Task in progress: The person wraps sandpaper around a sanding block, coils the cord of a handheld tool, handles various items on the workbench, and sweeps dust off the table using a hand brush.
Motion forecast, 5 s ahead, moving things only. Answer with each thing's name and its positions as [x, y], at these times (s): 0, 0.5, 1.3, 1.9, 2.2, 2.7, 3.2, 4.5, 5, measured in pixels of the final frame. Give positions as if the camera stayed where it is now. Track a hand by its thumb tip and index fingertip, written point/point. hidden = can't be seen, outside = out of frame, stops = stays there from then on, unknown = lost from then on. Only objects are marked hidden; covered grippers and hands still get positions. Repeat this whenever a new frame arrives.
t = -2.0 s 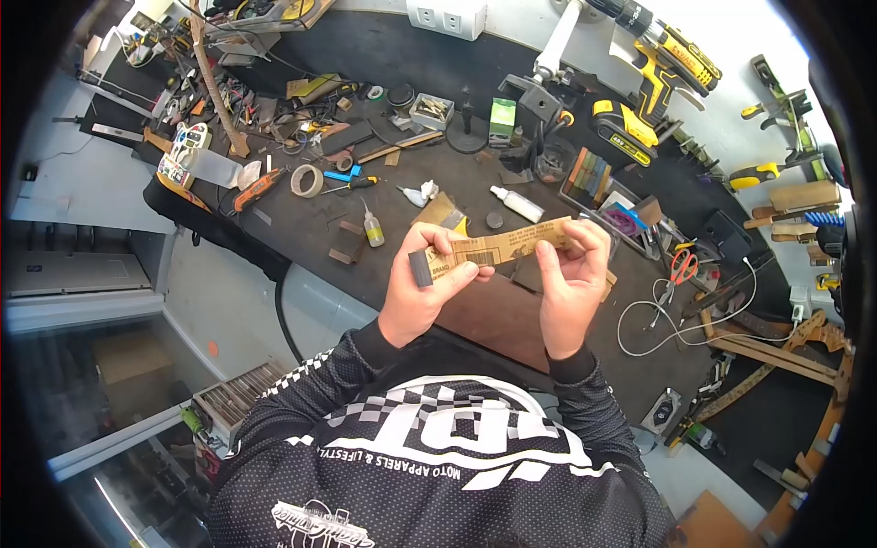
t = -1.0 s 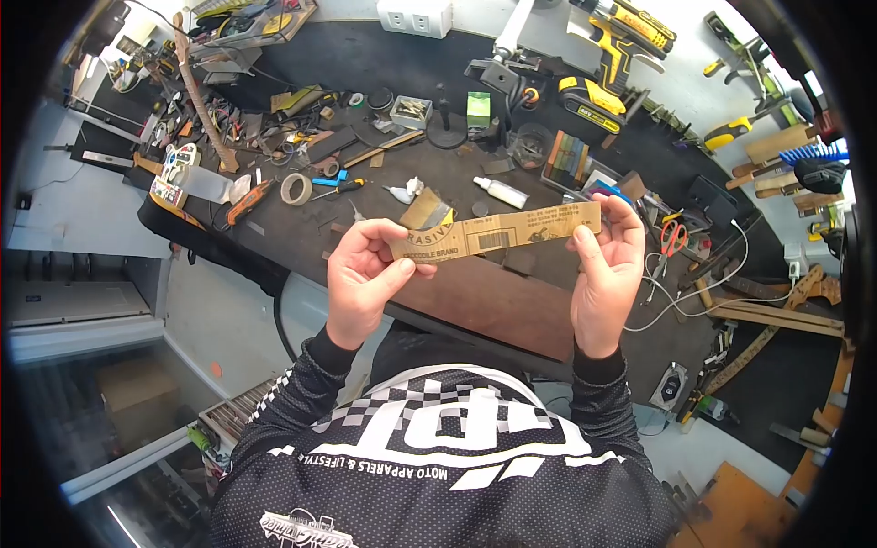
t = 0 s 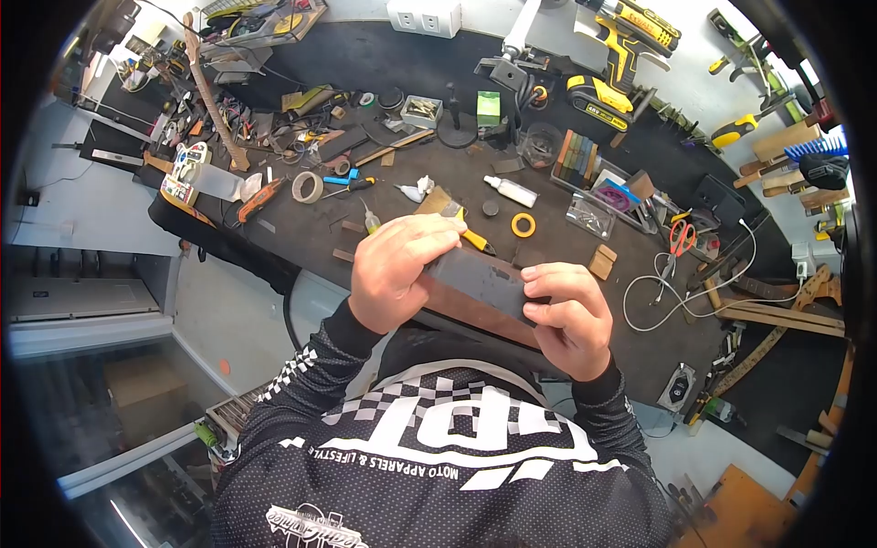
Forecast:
sandpaper strip: [477, 278] [448, 279] [478, 274] [450, 262] [418, 257] [478, 248] [481, 275] [528, 261] [528, 261]
left hand: [443, 251]/[453, 233] [443, 269]/[452, 256] [472, 277]/[465, 270] [447, 258]/[451, 259] [414, 250]/[418, 249] [480, 233]/[475, 221] [490, 280]/[494, 273] [469, 303]/[467, 284] [453, 292]/[452, 281]
right hand: [529, 310]/[533, 312] [539, 300]/[532, 289] [494, 265]/[498, 264] [487, 176]/[493, 169] [494, 171]/[499, 160] [498, 237]/[495, 228] [496, 261]/[499, 244] [528, 200]/[529, 182] [502, 199]/[510, 179]

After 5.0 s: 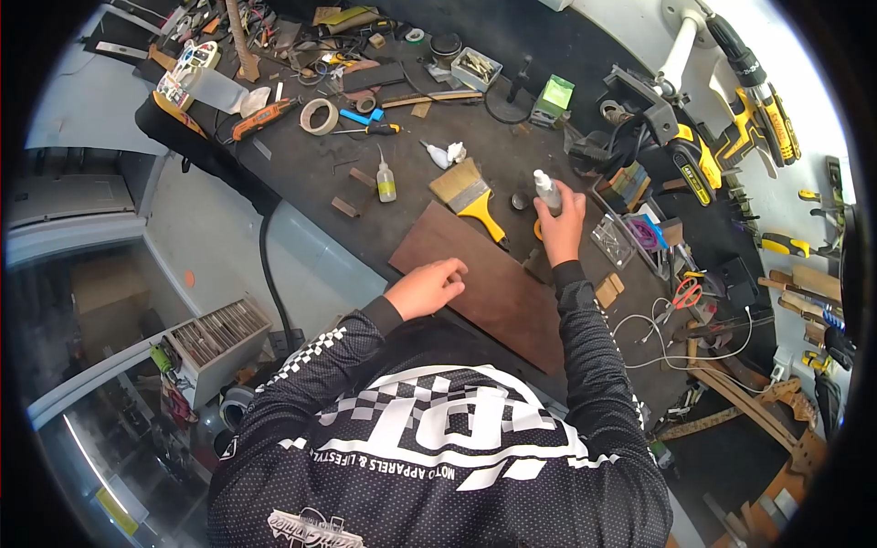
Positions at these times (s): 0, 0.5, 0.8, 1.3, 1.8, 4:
small white spray bottle: [548, 193] [561, 142] [570, 125] [567, 123] hidden [574, 129]
left hand: [460, 287]/[461, 273] [432, 286]/[434, 274] [399, 273]/[403, 262] [378, 247]/[384, 236] [364, 255]/[371, 247] unknown
right hand: [540, 201]/[556, 182] [549, 143]/[564, 145] [559, 128]/[579, 131] [550, 131]/[570, 135] [541, 90]/[574, 88] [453, 322]/[456, 304]

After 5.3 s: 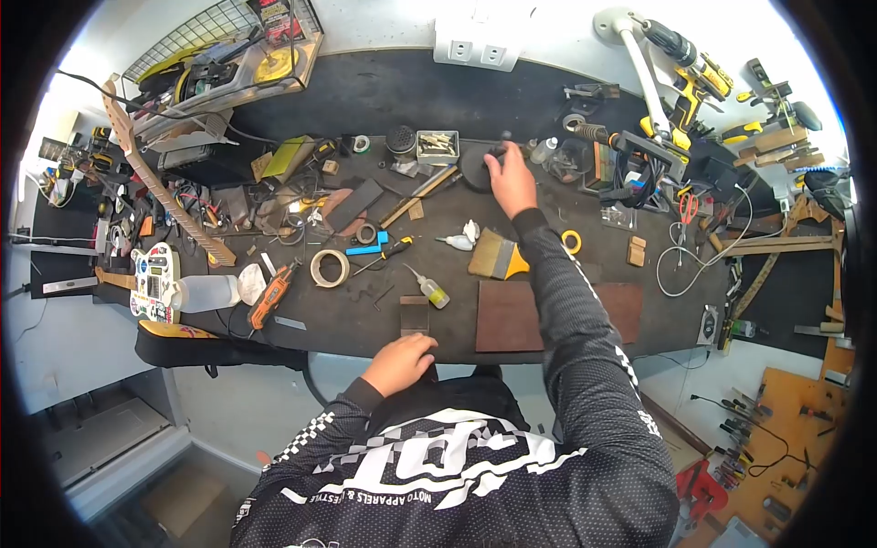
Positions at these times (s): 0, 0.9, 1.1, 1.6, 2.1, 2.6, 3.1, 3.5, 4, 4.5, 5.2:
black stand with round base: [482, 164] [655, 273] [656, 280] [662, 273] [664, 274] [664, 274] [664, 274] [664, 274] [664, 274] [669, 271] [660, 231]
yellow tape roll: [570, 241] [570, 241] [570, 241] [573, 242] [626, 285] [768, 371] hidden hidden hidden hidden hidden
left hand: [431, 359]/[432, 345] [437, 245]/[440, 233] [429, 246]/[431, 240] [576, 255]/[590, 242] [645, 305]/[646, 287] [680, 369]/[681, 360] [677, 360]/[674, 353] [671, 357]/[666, 349] [627, 363]/[619, 350] [690, 268]/[686, 262] [679, 241]/[671, 223]
right hand: [489, 158]/[503, 147] [673, 269]/[678, 264] [679, 272]/[682, 268] [662, 293]/[677, 284] [661, 346]/[663, 337] [779, 392]/[778, 388] unknown

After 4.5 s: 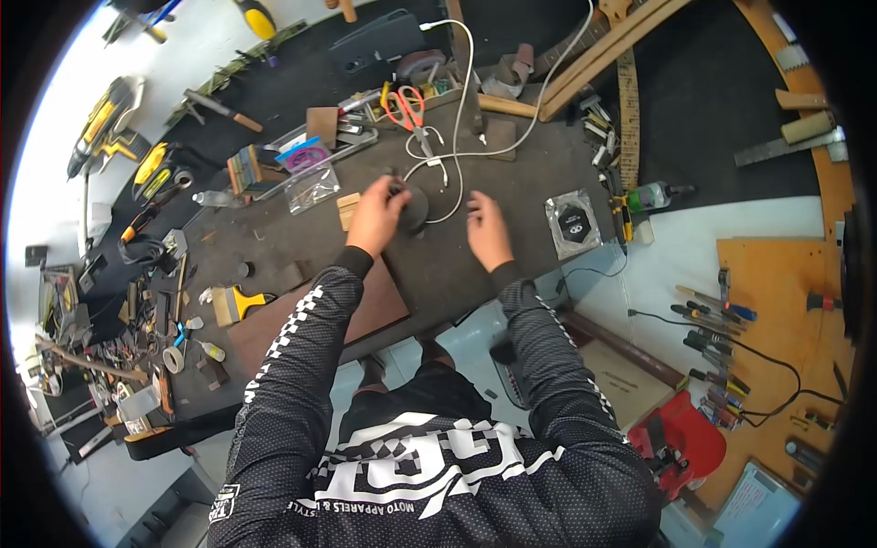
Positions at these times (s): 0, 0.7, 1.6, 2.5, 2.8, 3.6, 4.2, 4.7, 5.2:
black stand with round base: [407, 207] [368, 168] stops
yellow-handled paintbrush: [234, 304] [234, 304] [241, 298] [576, 136] [579, 179] [574, 224] [552, 258] [509, 286] [480, 301]
clear packet with black label: [573, 223] [573, 223] [573, 223] [586, 211] [582, 221] [630, 270] [608, 240] [555, 193] [555, 193]
rounded wooden stick: [506, 105] [506, 105] [506, 105] [506, 105] [506, 105] [506, 105] [506, 105] [498, 103] [585, 133]
left hand: [404, 193]/[399, 187] [363, 173]/[346, 159] [248, 303]/[246, 293] [578, 168]/[589, 155] [570, 208]/[583, 193] [564, 254]/[577, 244] [539, 275]/[552, 260] [514, 321]/[518, 305] [503, 313]/[495, 314]
right hand: [476, 217]/[479, 195] [552, 205]/[555, 194] [490, 289]/[497, 274] [569, 232]/[572, 229] [582, 261]/[581, 236] [657, 272]/[661, 272] [605, 191]/[600, 197] [524, 114]/[524, 106] [606, 129]/[599, 123]

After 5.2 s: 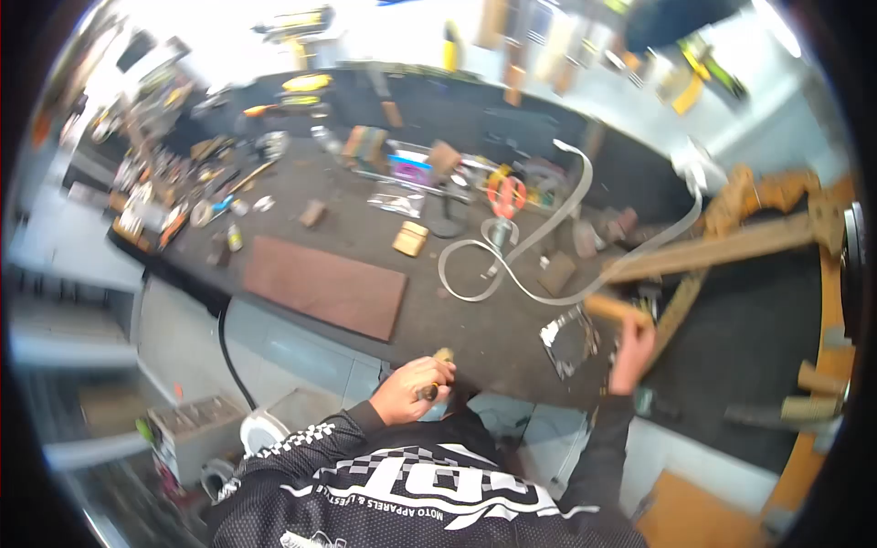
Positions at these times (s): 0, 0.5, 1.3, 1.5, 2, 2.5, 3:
yellow-handled paintbrush: [438, 370] [272, 374] [147, 371] [172, 367] [168, 364] [152, 319] [203, 335]
rounded wooden stick: [617, 311] [340, 377] [101, 197] [133, 179] [121, 164] hidden hidden
left hand: [446, 391]/[440, 387] [275, 387]/[275, 376] [141, 374]/[145, 376] [166, 368]/[169, 373] [163, 363]/[165, 368] [151, 325]/[152, 325] [196, 339]/[198, 332]
right hand: [637, 319]/[636, 312] [350, 355]/[345, 361] [103, 202]/[105, 197] [132, 176]/[135, 178] [128, 162]/[132, 161] [130, 197]/[129, 197] [269, 350]/[272, 337]

